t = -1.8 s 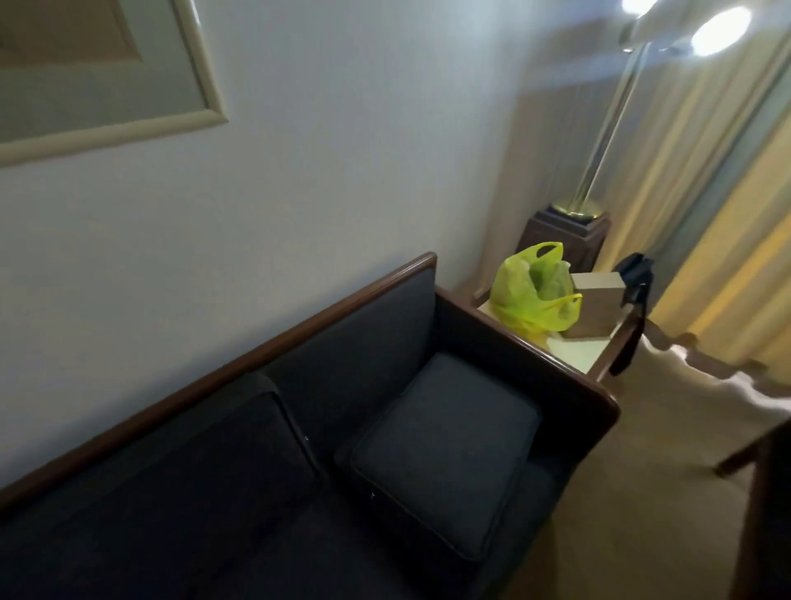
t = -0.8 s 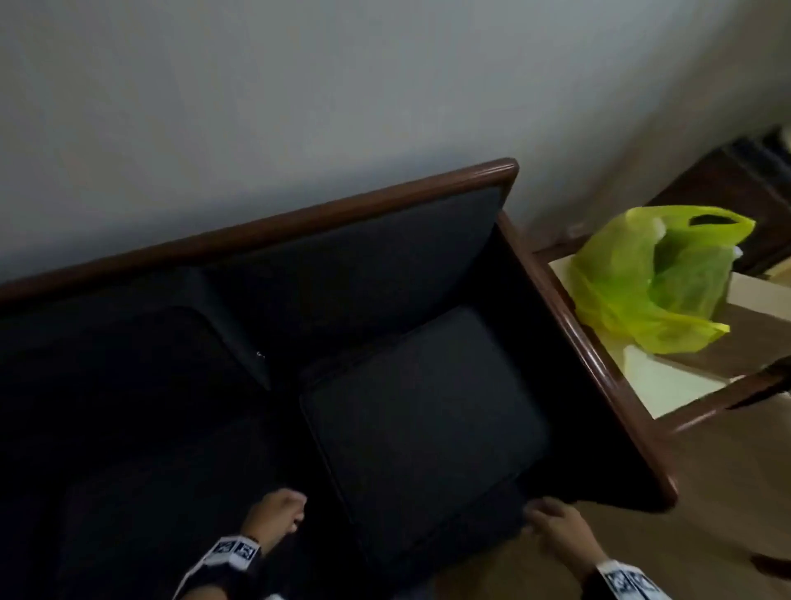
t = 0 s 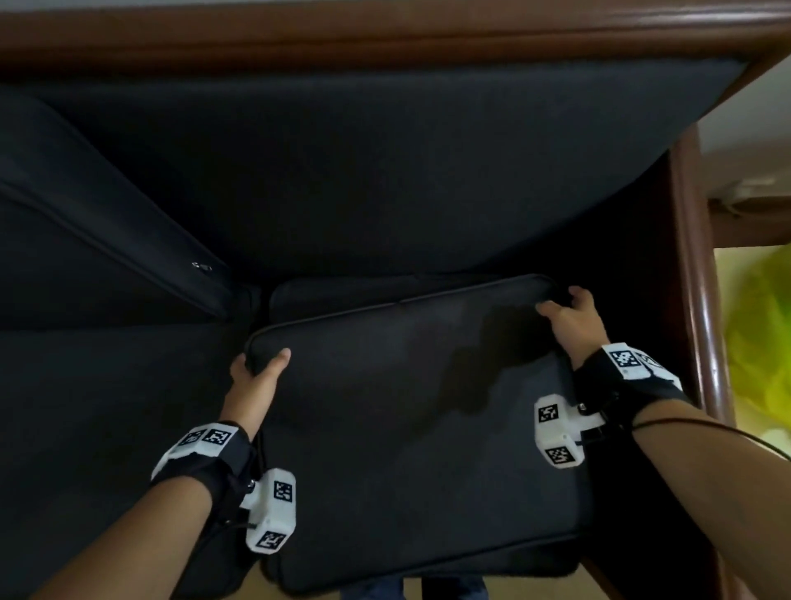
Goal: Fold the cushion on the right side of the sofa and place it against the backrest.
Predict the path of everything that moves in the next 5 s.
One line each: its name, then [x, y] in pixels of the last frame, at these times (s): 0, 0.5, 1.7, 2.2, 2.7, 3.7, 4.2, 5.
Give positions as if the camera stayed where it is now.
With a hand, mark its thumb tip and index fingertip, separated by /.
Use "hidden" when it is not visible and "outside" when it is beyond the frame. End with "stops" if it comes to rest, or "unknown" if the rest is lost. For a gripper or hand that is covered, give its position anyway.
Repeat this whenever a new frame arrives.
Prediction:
dark grey back cushion: [420, 427] [423, 432] [384, 547] outside outside outside outside outside
left hand: [284, 350]/[241, 354] [263, 343]/[260, 356] outside outside outside outside outside outside
right hand: [535, 304]/[566, 288] [541, 314]/[575, 312] [653, 572]/[720, 555] outside/[141, 596] outside outside outside/[545, 536] unknown

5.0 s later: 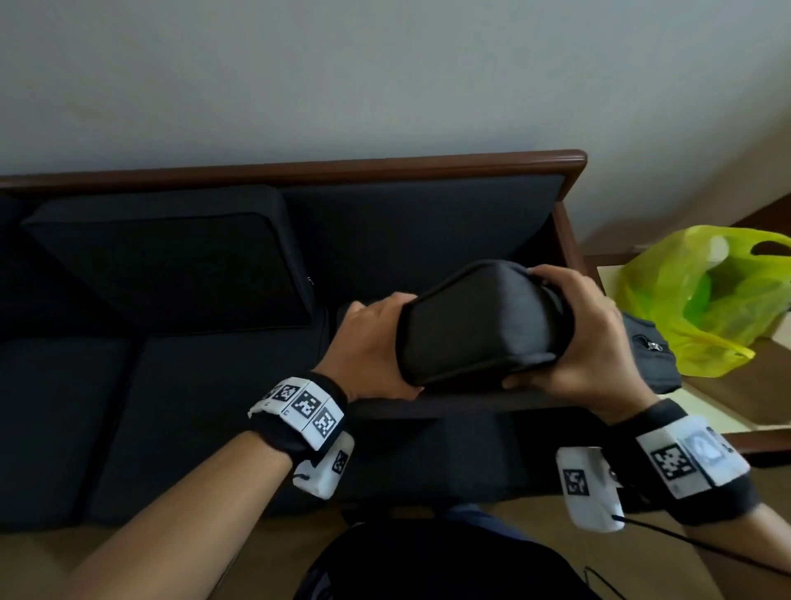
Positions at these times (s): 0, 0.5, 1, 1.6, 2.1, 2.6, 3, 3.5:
dark grey back cushion: [507, 346] [387, 386] [429, 358] [425, 403] [445, 350] [449, 259] [447, 233] [427, 245]
left hand: [427, 389]/[417, 306] [434, 414]/[438, 342] [333, 348]/[300, 323] [295, 361]/[281, 375] [310, 317]/[299, 328] [347, 249]/[317, 255] [380, 231]/[359, 227] unknown
right hand: [500, 380]/[522, 274] [495, 418]/[520, 324] [542, 339]/[573, 345] [559, 356]/[562, 393] [570, 311]/[579, 329] [559, 235]/[561, 240] [543, 226]/[556, 220] unknown

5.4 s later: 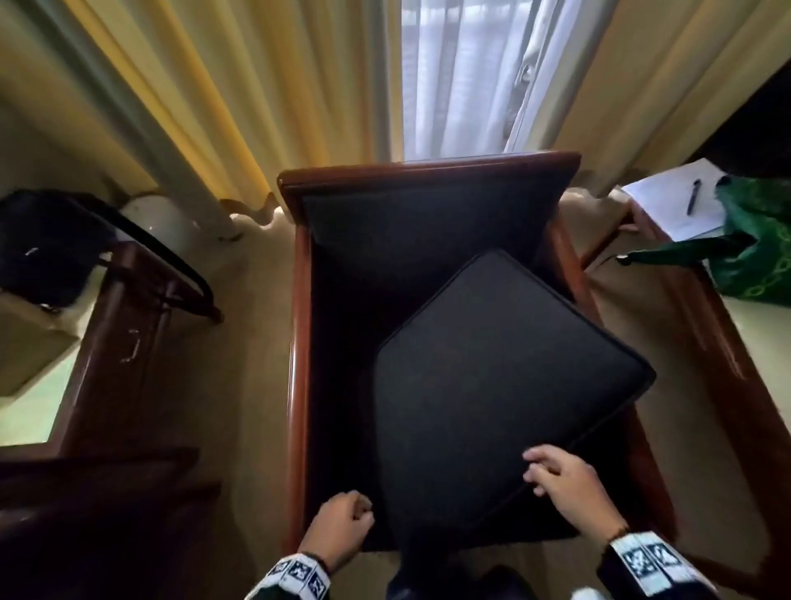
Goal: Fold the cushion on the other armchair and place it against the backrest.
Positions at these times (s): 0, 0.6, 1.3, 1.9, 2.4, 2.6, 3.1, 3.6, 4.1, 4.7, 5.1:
dark grey back cushion: [494, 390] [500, 389] [493, 396] [504, 384] [480, 431] [474, 429] [483, 421] [481, 460] [477, 462] [469, 416] [428, 418]

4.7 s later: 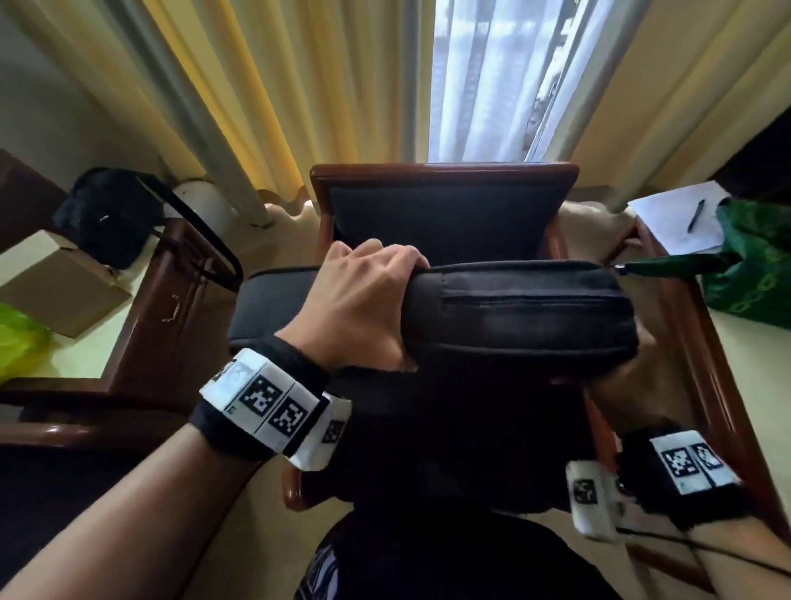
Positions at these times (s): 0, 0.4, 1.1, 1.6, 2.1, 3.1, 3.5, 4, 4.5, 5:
dark grey back cushion: [439, 359] [412, 365] [447, 395] [500, 346] [473, 372] [461, 345] [450, 376] [457, 398] [464, 398] [456, 345]
left hand: [422, 365]/[419, 275] [422, 375]/[423, 300] [345, 427]/[317, 335] [449, 333]/[410, 271] [531, 402]/[523, 301] [376, 362]/[369, 307] [397, 384]/[394, 345] [352, 350]/[325, 339] [316, 336]/[305, 359] [323, 300]/[320, 314]
right hand: [534, 367]/[576, 310] [536, 372]/[544, 291] [499, 395]/[480, 346] [592, 349]/[607, 285] [571, 381]/[553, 261] [625, 361]/[643, 286] [584, 386]/[585, 334] [609, 357]/[609, 355] [593, 351]/[591, 370] [600, 320]/[603, 328]

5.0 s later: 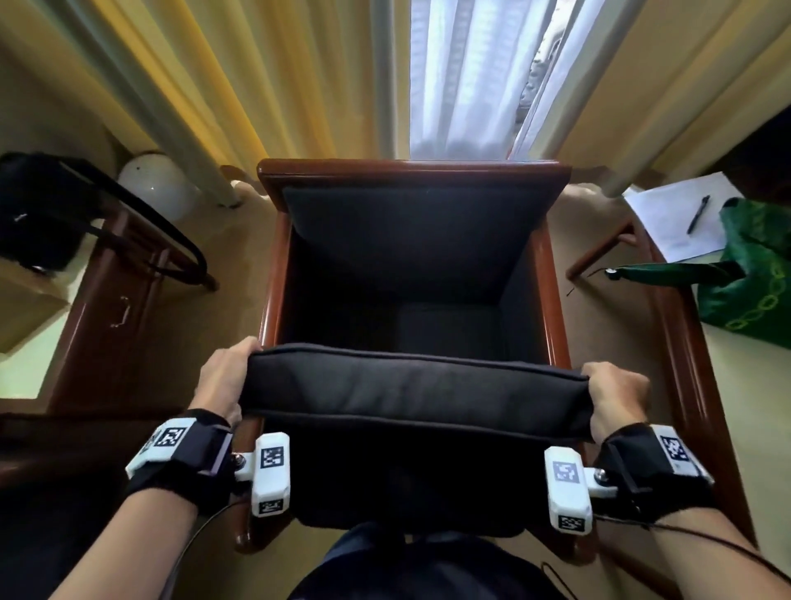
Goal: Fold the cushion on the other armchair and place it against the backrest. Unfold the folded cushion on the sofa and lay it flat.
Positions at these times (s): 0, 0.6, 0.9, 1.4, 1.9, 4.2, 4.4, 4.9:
dark grey back cushion: [414, 398] [415, 289] [411, 262] [411, 270] [414, 337] [421, 255] [421, 255] hidden
left hand: [260, 344]/[260, 355] [284, 256]/[273, 271] [308, 243]/[272, 256] [300, 249]/[283, 260] [296, 347]/[285, 352] unknown
right hand: [580, 373]/[583, 376] [543, 266]/[549, 271] [516, 267]/[547, 253] [551, 231]/[546, 258] [533, 361]/[545, 352] unknown

